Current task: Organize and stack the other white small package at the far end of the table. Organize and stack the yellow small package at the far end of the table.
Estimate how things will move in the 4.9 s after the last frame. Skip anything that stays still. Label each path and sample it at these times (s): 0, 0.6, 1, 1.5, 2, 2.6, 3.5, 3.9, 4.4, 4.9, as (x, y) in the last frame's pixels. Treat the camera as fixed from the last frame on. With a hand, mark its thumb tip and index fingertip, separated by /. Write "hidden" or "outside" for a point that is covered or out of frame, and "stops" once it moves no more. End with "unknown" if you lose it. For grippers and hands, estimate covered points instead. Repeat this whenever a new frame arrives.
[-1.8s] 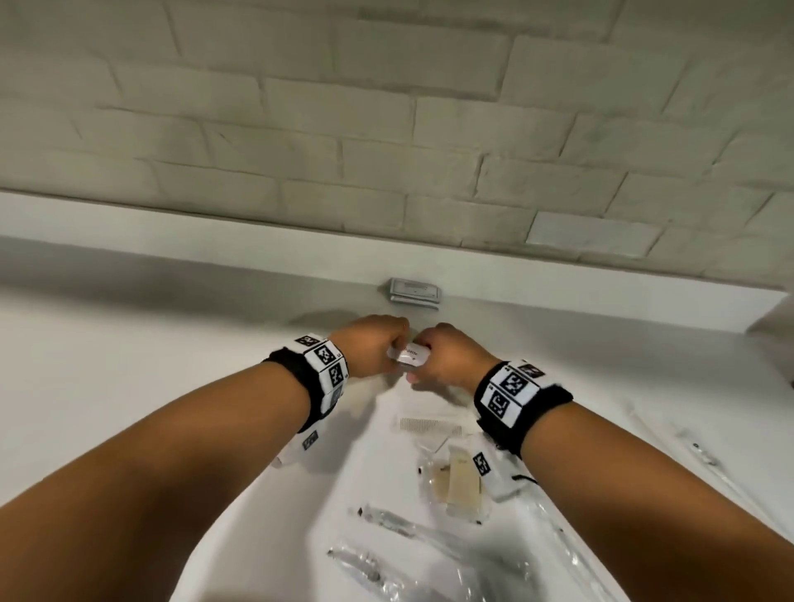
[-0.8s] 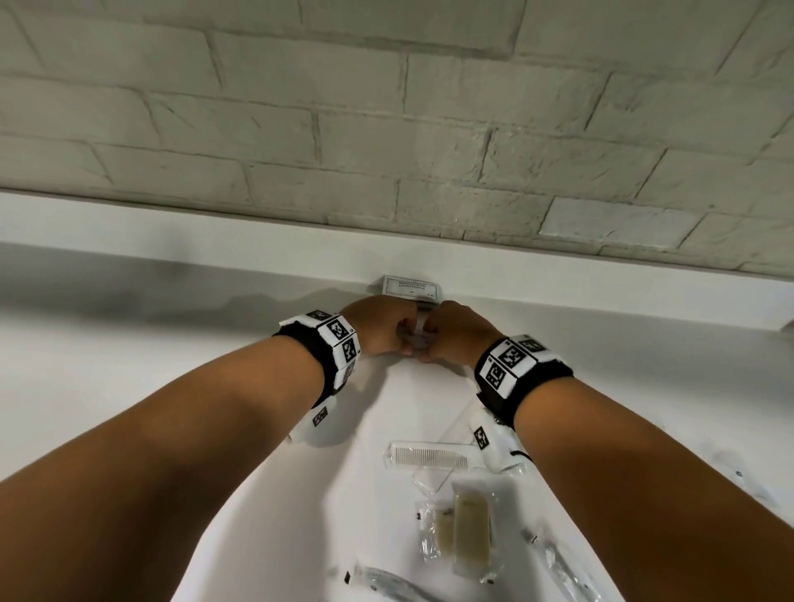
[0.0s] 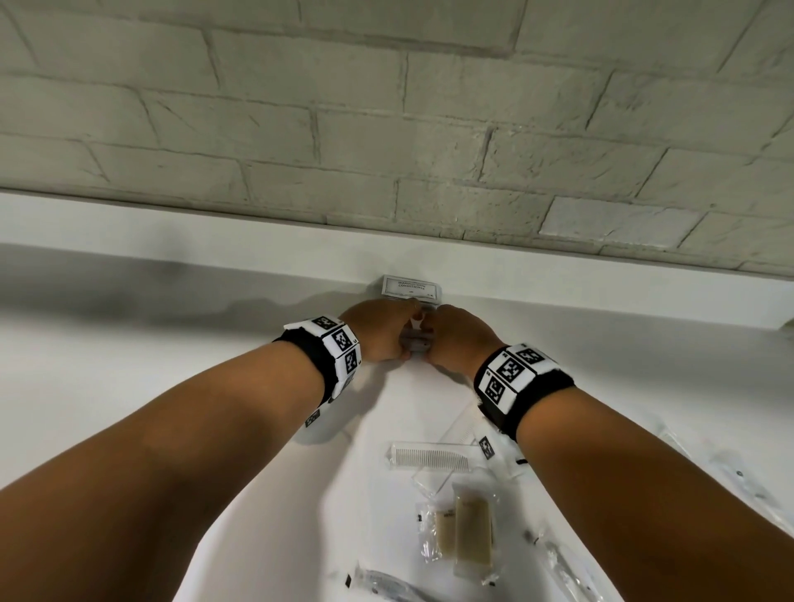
bunch of small yellow packets: (466, 531) (466, 531) (466, 531) (466, 531) (466, 531) (487, 577) (552, 543) outside outside outside
left hand: (412, 350)/(419, 314) (412, 356)/(422, 310) (378, 259)/(374, 283) (386, 262)/(380, 284) (443, 447)/(446, 431) (450, 551)/(459, 546) (557, 569)/(532, 553) outside outside outside
right hand: (424, 349)/(419, 332) (425, 359)/(423, 321) (454, 296)/(451, 299) (447, 289)/(439, 303) (492, 474)/(466, 455) outside/(468, 563) outside outside outside outside

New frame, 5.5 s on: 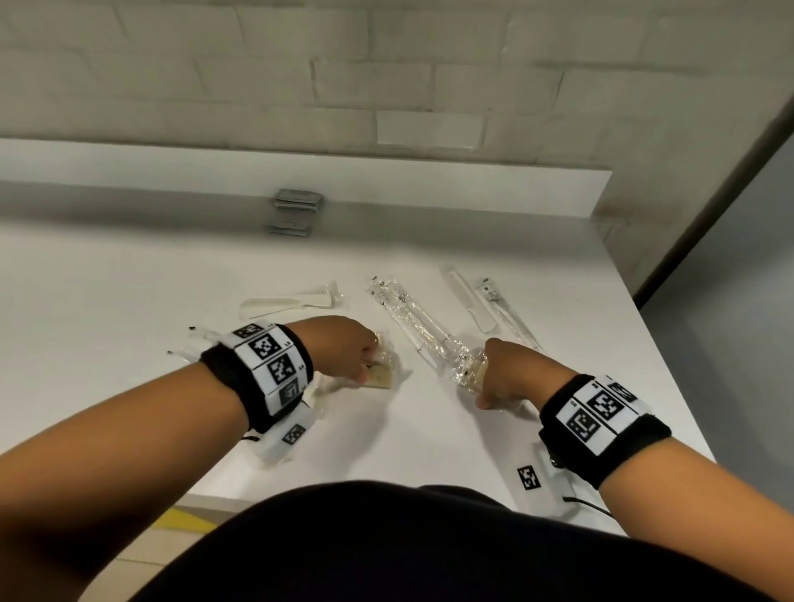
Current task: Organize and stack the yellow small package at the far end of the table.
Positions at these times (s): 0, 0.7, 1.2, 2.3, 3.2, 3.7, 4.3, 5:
bunch of small yellow packets: (378, 369) (390, 349) (409, 269) (272, 240) (274, 246) (276, 277) (263, 273) (272, 259)
bunch of small yellow packets: (474, 370) (485, 347) (424, 277) hidden hidden hidden hidden hidden
small yellow packet: hidden hidden hidden (293, 244) (310, 254) (343, 296) (344, 380) (344, 380)
left hand: (363, 373)/(359, 360) (377, 363)/(370, 335) (410, 240)/(429, 255) (305, 248)/(314, 230) (298, 246)/(300, 244) (284, 262)/(291, 264) (289, 283)/(296, 278) (300, 280)/(302, 263)
right hand: (480, 401)/(489, 360) (477, 369)/(478, 335) (413, 271)/(433, 265) (319, 271)/(333, 263) (344, 248)/(348, 248) (374, 273)/(368, 278) (295, 280)/(298, 269) (326, 240)/(319, 229)

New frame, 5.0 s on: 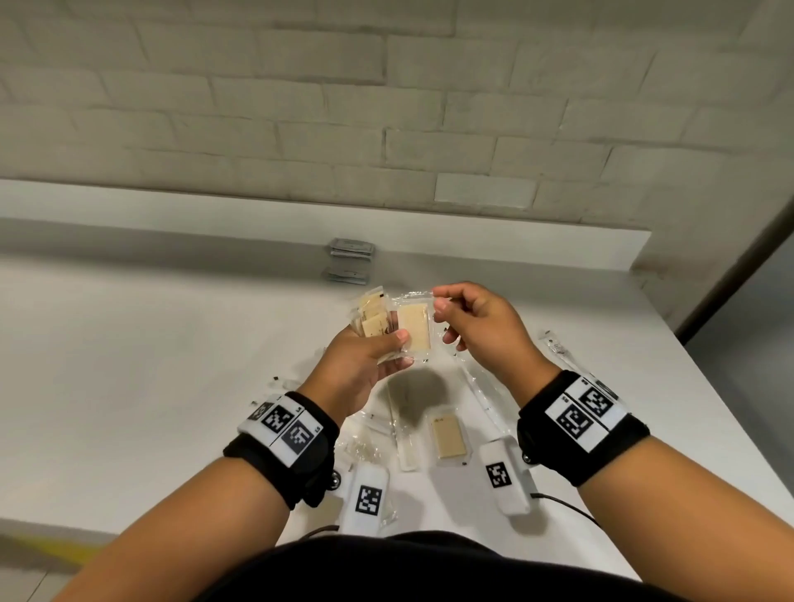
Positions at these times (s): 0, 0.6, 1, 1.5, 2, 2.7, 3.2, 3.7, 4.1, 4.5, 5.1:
bunch of small yellow packets: (375, 315) (370, 334) (367, 342) (370, 317) (362, 303) (371, 306) (379, 313) (359, 333) (367, 345) (359, 329) (351, 324)
small yellow packet: (413, 326) (461, 368) (449, 435) (449, 435) (449, 435) (449, 435) (449, 435) (449, 435) hidden hidden hidden
small yellow packet: hidden hidden (385, 354) (408, 337) (396, 322) (407, 331) (413, 345) (441, 375) (447, 425) stops
left hand: (406, 337)/(407, 320) (378, 335)/(389, 329) (384, 352)/(381, 345) (396, 341)/(396, 337) (391, 325)/(384, 314) (392, 320)/(391, 308) (396, 325)/(397, 315) (360, 318)/(379, 324) (372, 342)/(374, 338) (374, 325)/(388, 322) (382, 331)/(381, 320)
right hand: (438, 300)/(432, 290) (462, 338)/(462, 341) (426, 377)/(429, 376) (428, 343)/(404, 325) (445, 319)/(421, 321) (416, 318)/(438, 307) (418, 320)/(418, 320) (447, 340)/(451, 347) (440, 399)/(445, 395) (398, 324)/(402, 319) (401, 324)/(406, 329)

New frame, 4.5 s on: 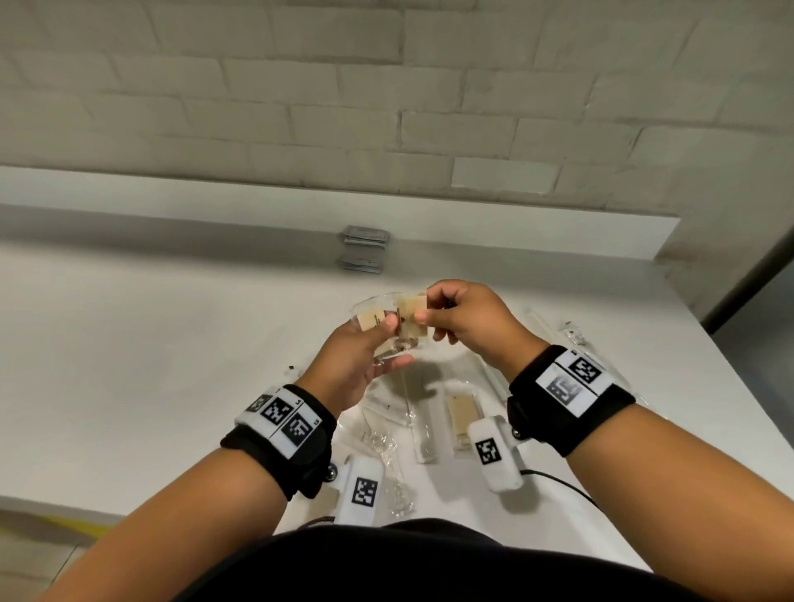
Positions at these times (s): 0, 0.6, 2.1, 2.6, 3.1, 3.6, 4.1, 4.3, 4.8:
bunch of small yellow packets: (376, 319) (367, 313) (468, 418) (468, 418) (468, 418) (468, 418) (468, 418) (470, 419) (478, 421)
small yellow packet: hidden hidden (410, 346) (430, 326) (431, 322) (468, 329) (483, 391) (467, 409) hidden
left hand: (391, 315)/(405, 312) (399, 320)/(398, 309) (403, 346)/(401, 338) (417, 329)/(413, 311) (420, 326)/(415, 310) (403, 309)/(403, 302) (422, 356)/(429, 354) (450, 394)/(446, 407) (465, 420)/(462, 426)
right hand: (415, 314)/(420, 309) (418, 313)/(423, 319) (444, 343)/(448, 347) (447, 320)/(435, 301) (447, 324)/(455, 334) (450, 305)/(456, 307) (465, 361)/(471, 362) (449, 381)/(458, 378) (468, 420)/(482, 429)

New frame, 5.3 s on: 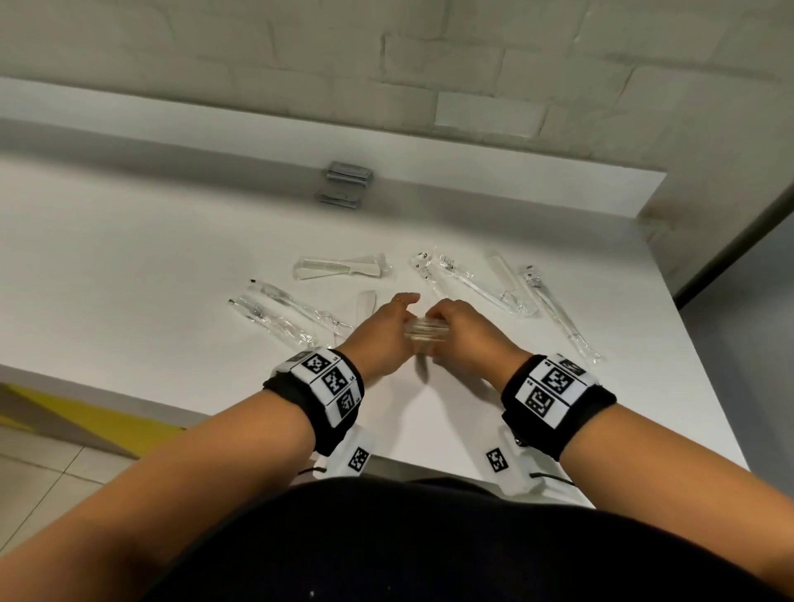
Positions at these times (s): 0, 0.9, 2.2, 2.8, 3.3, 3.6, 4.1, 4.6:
bunch of small yellow packets: (426, 330) (437, 326) (414, 255) (400, 198) (398, 191) stops
pair of wrapped toothbrushes: (471, 283) (471, 283) (471, 283) (471, 283) (471, 283) (471, 283) (471, 283) (431, 296)
left hand: (422, 344)/(418, 296) (443, 345)/(427, 289) (416, 265)/(420, 263) (391, 191)/(391, 202) (396, 191)/(381, 188) unknown
right hand: (429, 352)/(427, 321) (423, 344)/(434, 296) (429, 276)/(413, 264) (403, 197)/(406, 194) (401, 181)/(404, 176) (398, 182)/(403, 179) (421, 179)/(428, 187) (430, 298)/(430, 273)

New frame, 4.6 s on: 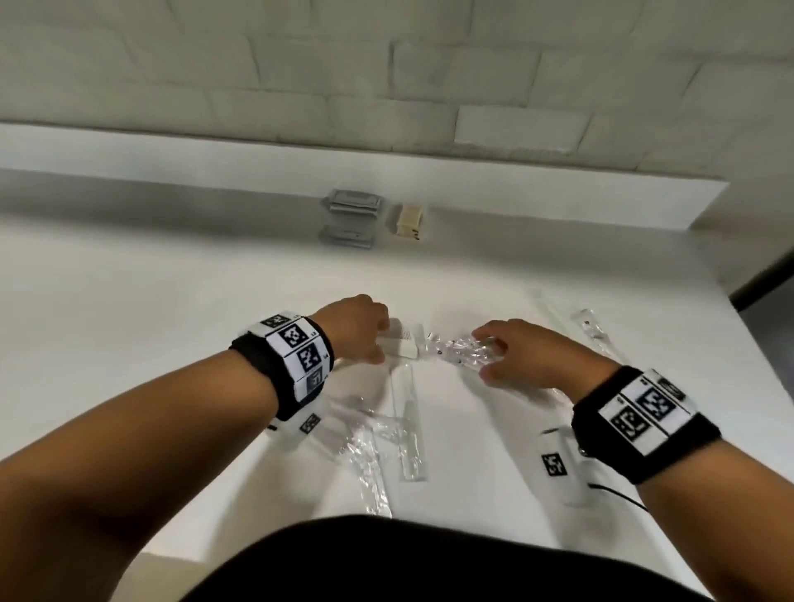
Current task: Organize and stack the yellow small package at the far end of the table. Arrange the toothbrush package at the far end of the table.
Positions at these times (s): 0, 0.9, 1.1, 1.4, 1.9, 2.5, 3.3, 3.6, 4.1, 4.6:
wrapped toothbrush: (372, 420) (378, 388) (344, 406) (346, 414) (410, 309) (446, 339) (479, 274) (474, 288) (473, 299) (440, 291)
wrapped toothbrush: (341, 441) (341, 441) (341, 441) (343, 428) (397, 326) (444, 350) (491, 282) (505, 280) (519, 291) (492, 279)
pair of wrapped toothbrushes: (471, 353) (485, 379) (491, 376) (498, 358) (609, 333) (518, 351) (582, 266) (560, 273) (546, 227) (546, 227)
left hand: (382, 358)/(384, 326) (342, 384)/(342, 383) (312, 448)/(323, 414) (321, 446)/(315, 430) (411, 335)/(387, 336) (451, 358)/(438, 366) (495, 251)/(486, 269) (457, 249)/(442, 238) (467, 287)/(463, 289) (442, 274)/(423, 274)
right hand: (481, 371)/(474, 334) (503, 406)/(511, 387) (509, 414)/(512, 400) (528, 376)/(530, 358) (618, 368)/(636, 352) (503, 372)/(501, 349) (575, 295)/(579, 279) (550, 252)/(548, 237) (520, 280)/(505, 280) (503, 257)/(499, 264)

